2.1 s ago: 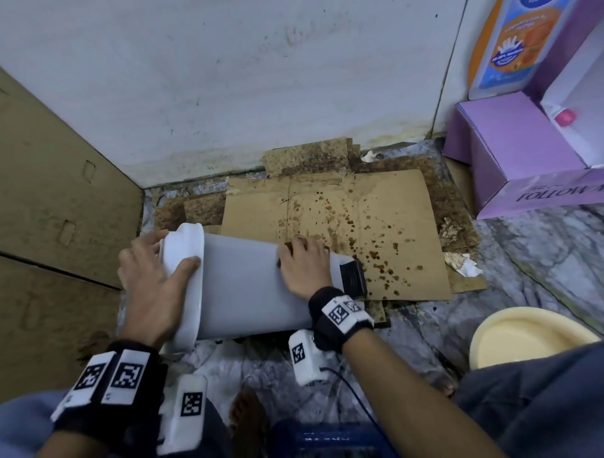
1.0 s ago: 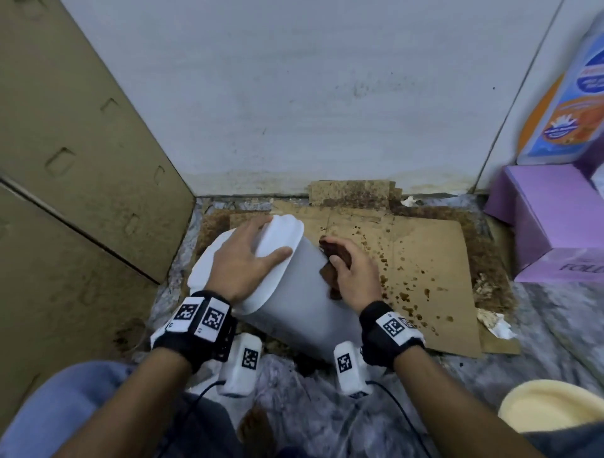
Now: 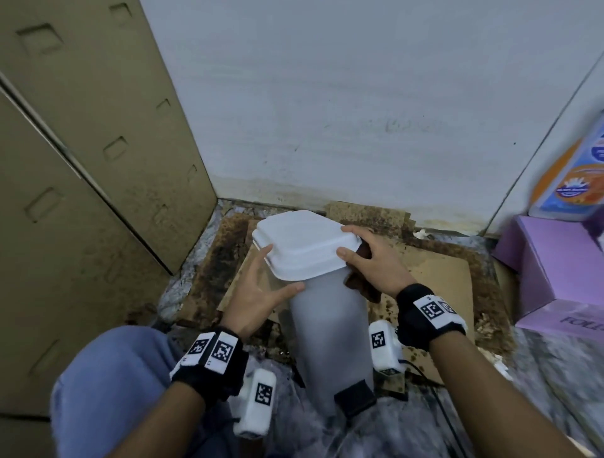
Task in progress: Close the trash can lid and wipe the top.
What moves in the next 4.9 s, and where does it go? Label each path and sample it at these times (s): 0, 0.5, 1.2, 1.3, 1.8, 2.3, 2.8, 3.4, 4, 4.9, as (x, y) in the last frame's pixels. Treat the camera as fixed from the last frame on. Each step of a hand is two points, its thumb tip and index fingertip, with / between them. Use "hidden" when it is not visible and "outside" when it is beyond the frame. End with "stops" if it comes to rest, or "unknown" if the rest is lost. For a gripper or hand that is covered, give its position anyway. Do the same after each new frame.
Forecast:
gray pedal trash can with white lid: (319, 307) (318, 310) (316, 310) (316, 312) (338, 259) (364, 225) (365, 233) (362, 242) stops
thin brown sponge cloth: (361, 276) (359, 282) (357, 293) (358, 293) (386, 271) (399, 248) (394, 269) (391, 296) (411, 225) (370, 188)
left hand: (302, 285)/(274, 244) (309, 273)/(288, 242) (309, 279)/(287, 243) (308, 280)/(288, 243) (331, 245)/(315, 203) (353, 225)/(342, 188) (349, 252)/(340, 216) (348, 282)/(340, 240) (342, 258)/(329, 218) (344, 260)/(336, 212)
right hand: (339, 249)/(341, 230) (335, 258)/(338, 235) (334, 272)/(339, 240) (336, 272)/(342, 241) (367, 246)/(380, 211) (384, 229)/(401, 200) (379, 255)/(396, 226) (376, 287)/(391, 255) (423, 188)/(429, 195) (377, 197)/(365, 181)

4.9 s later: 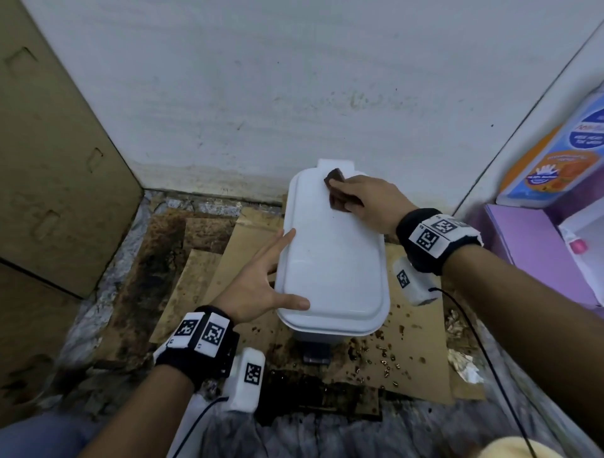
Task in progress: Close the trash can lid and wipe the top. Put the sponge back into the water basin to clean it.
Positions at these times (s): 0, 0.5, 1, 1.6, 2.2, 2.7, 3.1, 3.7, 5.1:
thin brown sponge cloth: (338, 191) (330, 274) (331, 184) (294, 282) (368, 291) (469, 306) (586, 339) outside outside
left hand: (310, 305)/(295, 228) (312, 315)/(298, 235) (311, 311)/(296, 233) (310, 316)/(288, 247) (340, 278)/(326, 268) (434, 268)/(447, 262) (490, 307)/(527, 302) outside outside
right hand: (347, 203)/(331, 180) (340, 271)/(312, 254) (338, 195)/(323, 170) (305, 295)/(277, 269) (362, 273)/(364, 266) (493, 289)/(552, 273) outside outside outside

